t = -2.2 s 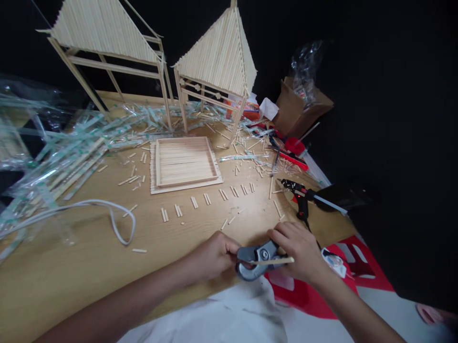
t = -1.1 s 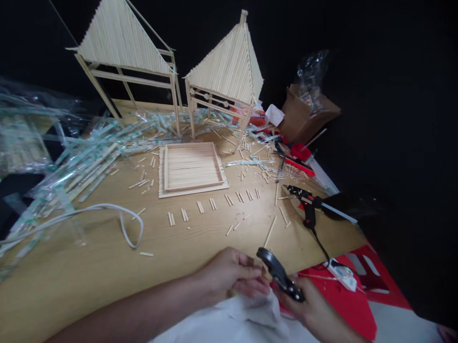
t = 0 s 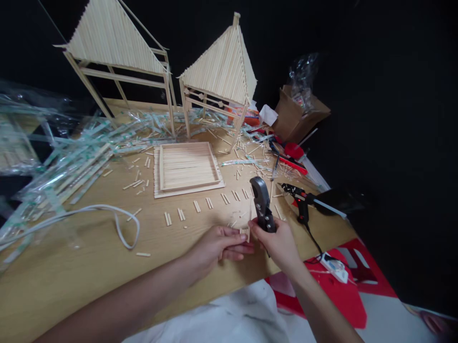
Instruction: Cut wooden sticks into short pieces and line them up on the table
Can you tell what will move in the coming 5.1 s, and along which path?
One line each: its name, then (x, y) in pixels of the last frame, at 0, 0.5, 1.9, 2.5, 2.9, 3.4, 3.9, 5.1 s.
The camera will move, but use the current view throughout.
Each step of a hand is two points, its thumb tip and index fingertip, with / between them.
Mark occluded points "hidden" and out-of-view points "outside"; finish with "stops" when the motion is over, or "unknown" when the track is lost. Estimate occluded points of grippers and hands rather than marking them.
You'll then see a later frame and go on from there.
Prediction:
gray and black cutter: (263, 207) (265, 210) (249, 263) (235, 261) stops
long wooden stick: (250, 217) (248, 215) (258, 201) stops
bunch of short wooden stick pieces: (243, 232) (242, 234) (228, 204) (237, 219) (238, 221) (242, 225) (244, 226) (242, 222)
left hand: (248, 237)/(251, 241) (250, 241)/(251, 243) (236, 212)/(235, 210) (245, 227)/(246, 228) (245, 231)/(246, 234) (249, 233)/(250, 238) (253, 236)/(252, 242) (250, 229)/(248, 238)
right hand: (250, 221)/(253, 226) (248, 223)/(250, 228) (251, 277)/(255, 242) (251, 248)/(253, 222) (247, 232)/(241, 221) (248, 235)/(243, 221) (248, 237)/(244, 223) (245, 236)/(244, 219)

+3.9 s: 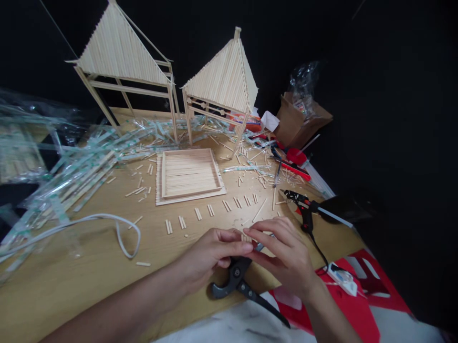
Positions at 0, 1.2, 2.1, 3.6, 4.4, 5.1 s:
gray and black cutter: (237, 273) (237, 273) (237, 273) (237, 273) (237, 273) (243, 297)
left hand: (255, 248)/(254, 254) (252, 241)/(250, 249) (253, 245)/(256, 248) (254, 246)/(254, 252) (249, 237)/(250, 237) (226, 242)/(247, 233)
right hand: (251, 248)/(246, 233) (248, 247)/(246, 229) (251, 245)/(246, 233) (249, 247)/(243, 236) (252, 265)/(256, 222) (285, 294)/(269, 271)

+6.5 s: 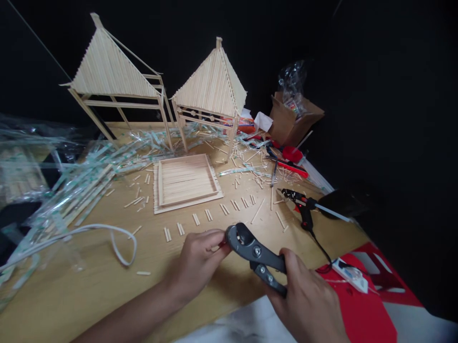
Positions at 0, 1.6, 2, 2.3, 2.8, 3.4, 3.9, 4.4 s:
gray and black cutter: (257, 253) (308, 247) (307, 248) (290, 227) (239, 215) (259, 262) (257, 268) (256, 277)
bunch of short wooden stick pieces: (238, 239) hidden (232, 295) (233, 290) (235, 282) (238, 271) (236, 280) (236, 291)
right hand: (273, 276)/(280, 258) (236, 293)/(247, 259) (234, 288)/(245, 261) (245, 257)/(255, 241) (238, 240)/(243, 229) (275, 257)/(258, 237) (269, 257)/(257, 237) (274, 257)/(258, 243)

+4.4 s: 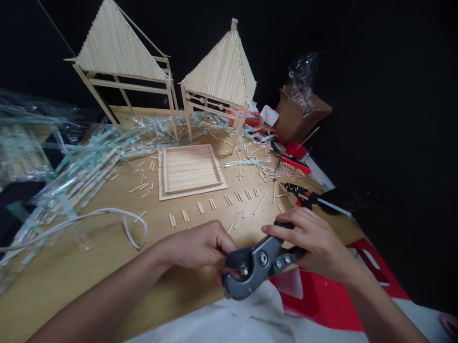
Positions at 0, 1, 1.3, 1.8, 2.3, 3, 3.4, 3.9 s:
gray and black cutter: (263, 260) (264, 265) (267, 258) (275, 232) (250, 259) stops
bunch of short wooden stick pieces: (244, 272) (246, 277) (245, 253) (243, 223) (244, 223) (248, 230) (245, 230) (241, 227)
left hand: (244, 272)/(241, 289) (250, 273)/(237, 296) (252, 271)/(247, 294) (250, 231)/(253, 237) (251, 230)/(255, 237) (256, 238)/(257, 245) (252, 238)/(254, 245) (250, 233)/(254, 238)
right hand: (279, 244)/(265, 230) (280, 245)/(268, 231) (278, 238)/(271, 228) (287, 252)/(290, 229) (262, 289)/(260, 236) (250, 243)/(245, 225) (247, 237)/(241, 227) (246, 235)/(240, 225)

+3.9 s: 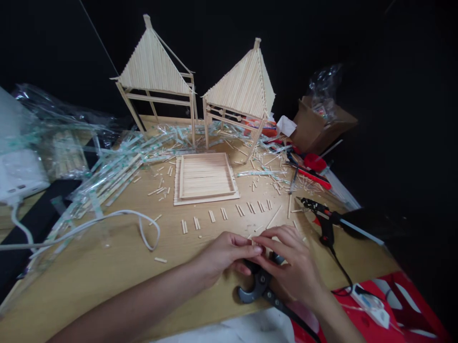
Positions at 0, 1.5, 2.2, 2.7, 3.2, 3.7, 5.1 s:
bunch of short wooden stick pieces: (253, 242) (197, 231) (188, 228) (187, 226) hidden hidden hidden
left hand: (263, 251)/(268, 256) (174, 229)/(177, 223) (179, 233)/(181, 208) (180, 233)/(182, 210) stops
right hand: (259, 252)/(253, 241) (197, 239)/(194, 228) (188, 234)/(184, 224) (187, 233)/(183, 223) (198, 230)/(194, 219) (198, 231)/(195, 219) (225, 220)/(220, 207)

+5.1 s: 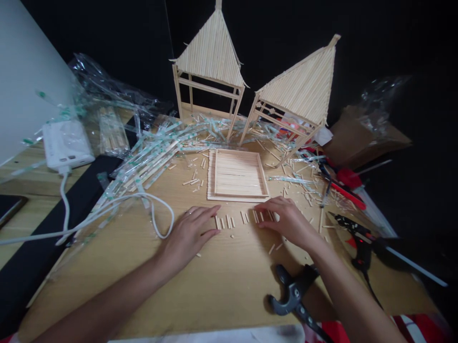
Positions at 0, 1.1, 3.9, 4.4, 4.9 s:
left hand: (218, 229)/(220, 209) (218, 229)/(220, 208) (232, 232)/(228, 211) (239, 237)/(238, 215) (256, 268)/(263, 264)

